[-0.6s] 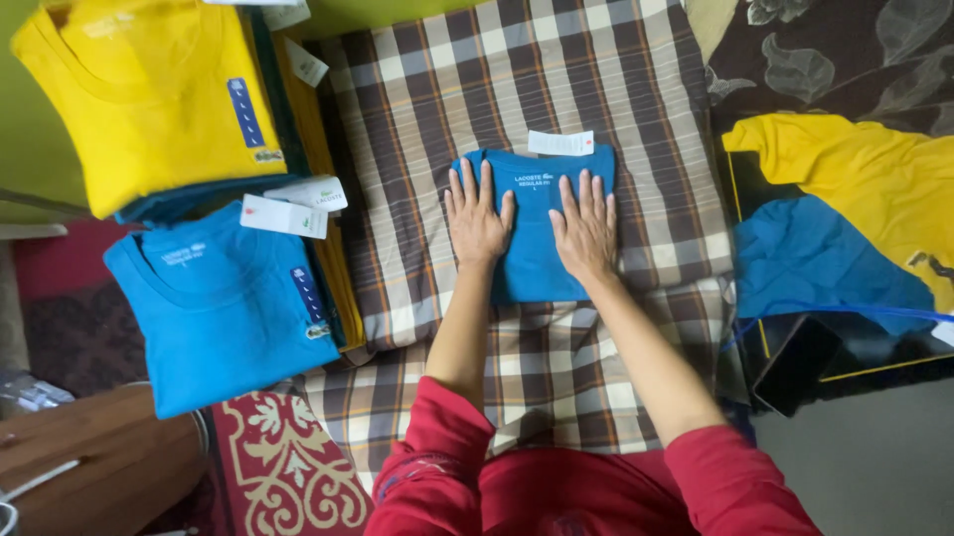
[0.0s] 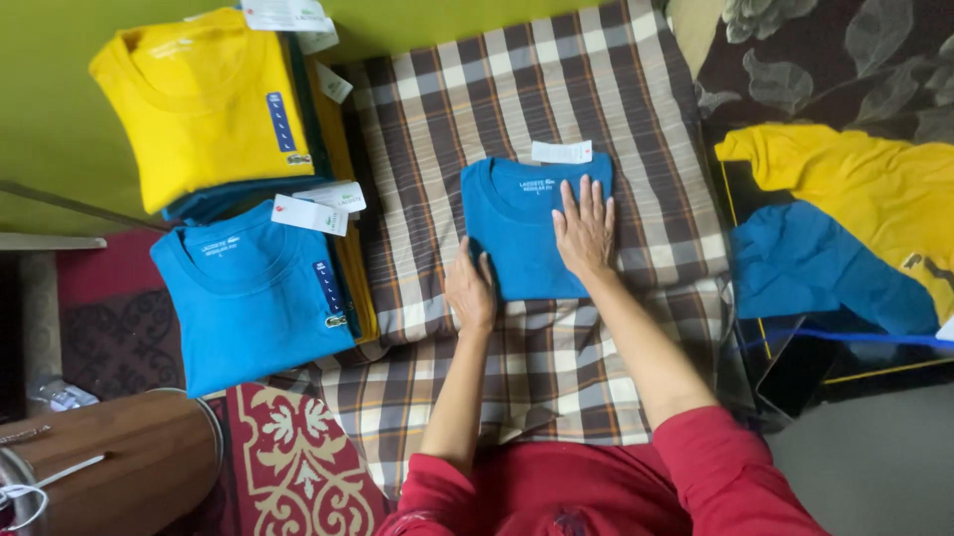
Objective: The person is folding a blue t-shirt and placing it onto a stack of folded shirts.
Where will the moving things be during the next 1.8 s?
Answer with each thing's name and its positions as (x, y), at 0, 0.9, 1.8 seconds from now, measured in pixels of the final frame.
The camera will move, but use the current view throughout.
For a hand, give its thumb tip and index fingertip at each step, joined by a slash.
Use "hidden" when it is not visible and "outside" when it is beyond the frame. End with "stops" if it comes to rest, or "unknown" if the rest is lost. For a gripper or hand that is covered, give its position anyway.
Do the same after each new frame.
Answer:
folded blue t-shirt: (537, 231) (537, 231) (518, 238)
left hand: (483, 253)/(464, 235) (553, 242)/(522, 210) (454, 217)/(448, 216)

